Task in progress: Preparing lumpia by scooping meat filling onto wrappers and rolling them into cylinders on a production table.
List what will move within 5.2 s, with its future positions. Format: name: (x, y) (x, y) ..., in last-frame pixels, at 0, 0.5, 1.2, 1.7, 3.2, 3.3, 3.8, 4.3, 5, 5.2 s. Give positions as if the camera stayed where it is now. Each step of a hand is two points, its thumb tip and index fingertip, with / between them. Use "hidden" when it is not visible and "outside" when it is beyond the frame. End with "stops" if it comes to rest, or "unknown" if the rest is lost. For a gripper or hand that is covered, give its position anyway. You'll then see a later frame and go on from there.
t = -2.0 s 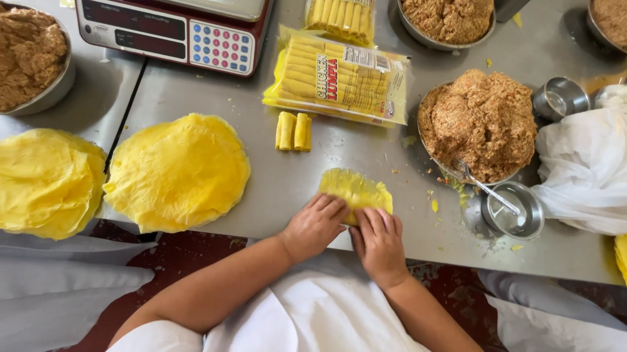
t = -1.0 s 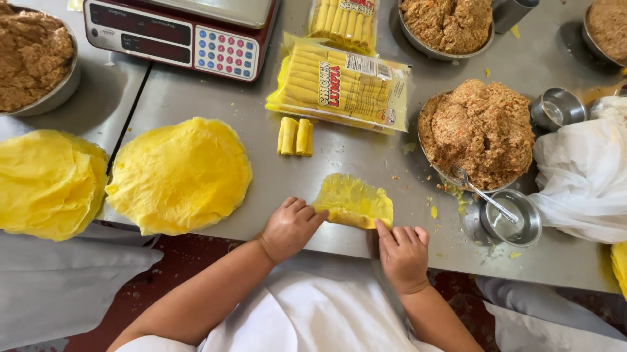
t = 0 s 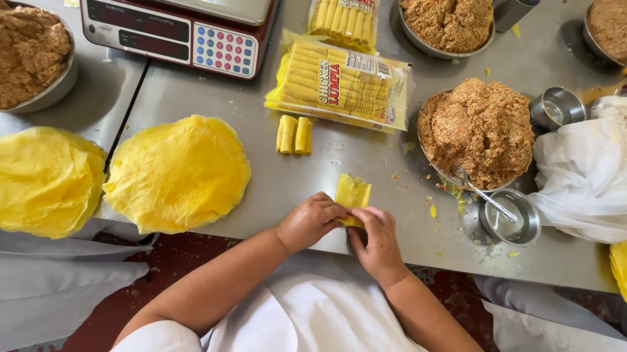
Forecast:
yellow lumpia wrapper: (352, 199) (355, 194) (355, 188) (345, 210) (327, 194) (307, 160) (294, 132) stops
yellow lumpia wrapper: hidden hidden hidden hidden hidden hidden hidden hidden (246, 159) (333, 224)
left hand: (344, 223)/(346, 216) (345, 201)/(342, 195) (348, 192)/(345, 188) (337, 205)/(334, 202) (324, 189)/(321, 176) (307, 151)/(302, 140) (292, 116)/(286, 102) (222, 209)/(224, 193) (220, 146)/(233, 141) (329, 183)/(339, 198)
right hand: (351, 229)/(353, 209) (354, 218)/(357, 212) (366, 199)/(361, 190) (358, 212)/(357, 208) (339, 220)/(338, 194) (339, 218)/(341, 191) (338, 213)/(336, 196) (333, 220)/(333, 203) (336, 221)/(338, 195) (369, 223)/(350, 183)

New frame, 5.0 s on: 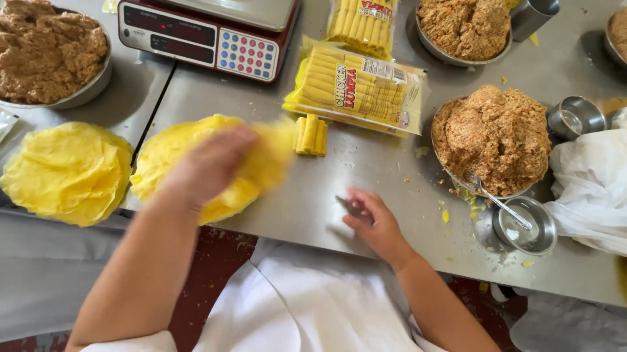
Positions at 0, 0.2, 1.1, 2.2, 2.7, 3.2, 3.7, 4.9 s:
yellow lumpia wrapper: (266, 153) (347, 217) (368, 217) (359, 220) (365, 219) stops
metal fork: (497, 201) (497, 201) (497, 201) (497, 201) (481, 187) (498, 191) (493, 189) (389, 229)
small portion of meat filling: hidden hidden hidden hidden hidden hidden (466, 175) (364, 231)
left hand: (242, 141)/(254, 137) (344, 180)/(353, 195) (351, 247)/(353, 229) (361, 252)/(355, 198) (346, 253)/(349, 242) (346, 250)/(348, 245) (345, 249)/(347, 244) (341, 242)/(346, 241)
right hand: (348, 219)/(351, 194) (381, 219)/(363, 182) (473, 233)/(474, 224) (350, 217)/(370, 184) (485, 202)/(489, 190) (512, 210)/(505, 196) (502, 194)/(497, 193) (401, 239)/(394, 229)

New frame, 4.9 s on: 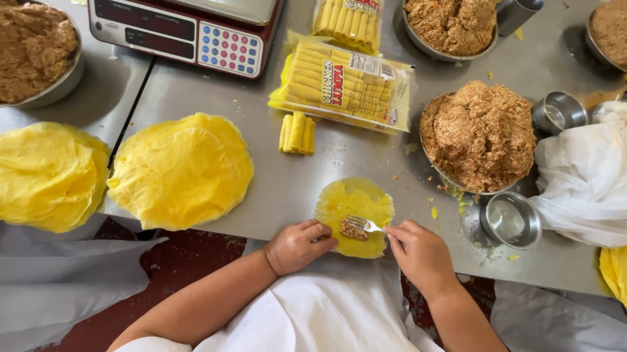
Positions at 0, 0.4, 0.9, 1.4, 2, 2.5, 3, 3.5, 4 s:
yellow lumpia wrapper: (355, 217) (353, 218) (362, 205) (356, 204) (358, 202) (355, 198) (360, 198) (363, 196) (363, 192)
metal fork: (378, 228) (446, 185) (484, 203) stops
left hand: (330, 242)/(335, 241) (333, 247)/(339, 238) (354, 202)/(351, 192) (340, 225)/(341, 213) (342, 210)/(337, 208) (344, 211)/(347, 207) (352, 219)/(354, 216) (355, 201)/(351, 197) (356, 194)/(352, 189)
right hand: (391, 237)/(384, 227) (459, 210)/(452, 192) (408, 209)/(405, 197) (367, 235)/(369, 222) (377, 218)/(375, 209) (366, 229)/(358, 217) (364, 226)/(364, 212) (360, 215)/(369, 201) (372, 210)/(369, 196)

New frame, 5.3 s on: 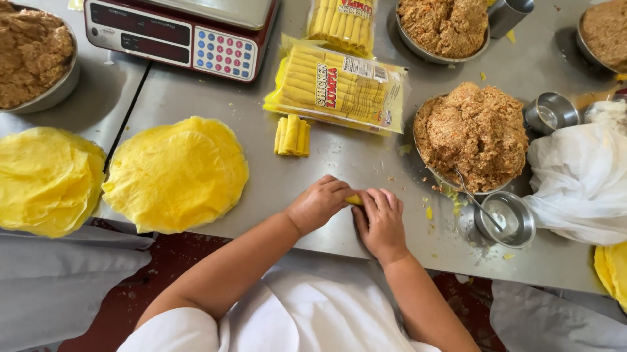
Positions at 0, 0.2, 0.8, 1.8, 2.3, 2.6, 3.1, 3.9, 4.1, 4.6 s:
yellow lumpia wrapper: (355, 198) (355, 199) (323, 198) (269, 136) stops
yellow lumpia wrapper: hidden hidden hidden hidden (181, 171) (167, 165) (232, 182) (352, 219) stops
left hand: (352, 201)/(355, 194) (343, 199)/(347, 193) (323, 197)/(322, 186) (210, 166)/(204, 143) (206, 195)/(202, 191) (186, 189)/(184, 184) (226, 153)/(226, 138) (314, 238)/(327, 232) (334, 237)/(344, 226) (349, 240)/(342, 200)
right hand: (353, 208)/(359, 192) (360, 207)/(362, 193) (329, 214)/(331, 196) (324, 216)/(326, 200) (323, 218)/(325, 203) (323, 218)/(325, 203) (327, 217)/(326, 191) (380, 261)/(365, 242) (461, 225)/(462, 212) (426, 202)/(431, 182)

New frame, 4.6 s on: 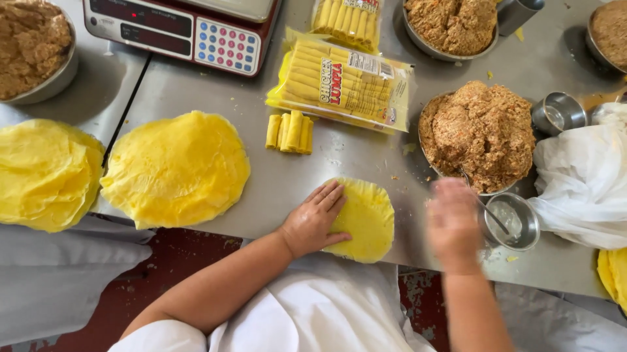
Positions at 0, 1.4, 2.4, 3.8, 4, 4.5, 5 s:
yellow lumpia wrapper: (357, 220) (357, 219) (357, 219) (361, 211) (364, 205) (355, 204) (356, 202)
metal fork: (487, 210) (495, 196) (479, 188) (462, 178) (479, 202) stops
left hand: (352, 238)/(345, 198) (342, 243)/(345, 238) (335, 241)/(339, 242) (353, 222)/(349, 217) (354, 207)/(351, 199) (341, 232)/(347, 221) (333, 210)/(333, 213)
right hand: (431, 201)/(437, 182) (507, 209)/(503, 195) (484, 194)/(478, 188) (455, 192)/(463, 177) (380, 221)/(382, 207) (356, 238)/(360, 227) (374, 221)/(373, 214)

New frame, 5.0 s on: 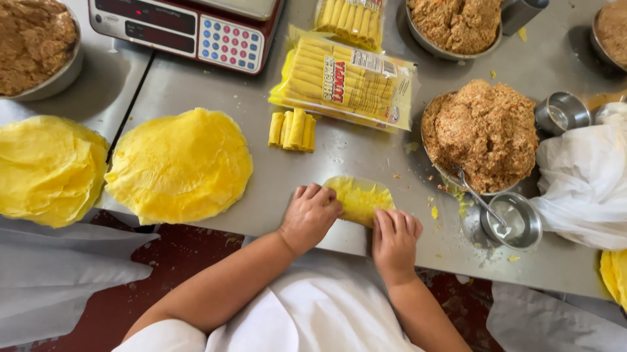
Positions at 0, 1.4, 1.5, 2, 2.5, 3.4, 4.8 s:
yellow lumpia wrapper: (359, 200) (362, 199) (364, 198) (363, 193) (365, 191) (361, 197) (280, 125)
left hand: (336, 208)/(336, 211) (354, 216)/(354, 211) (355, 209)/(354, 205) (352, 205)/(353, 200) (358, 196)/(358, 190) (360, 202)/(362, 192) (261, 105)/(264, 99)
right hand: (376, 219)/(376, 212) (358, 226)/(366, 203) (358, 222)/(371, 199) (375, 213)/(370, 201) (375, 200)/(374, 189) (361, 206)/(366, 191) (336, 216)/(337, 199)

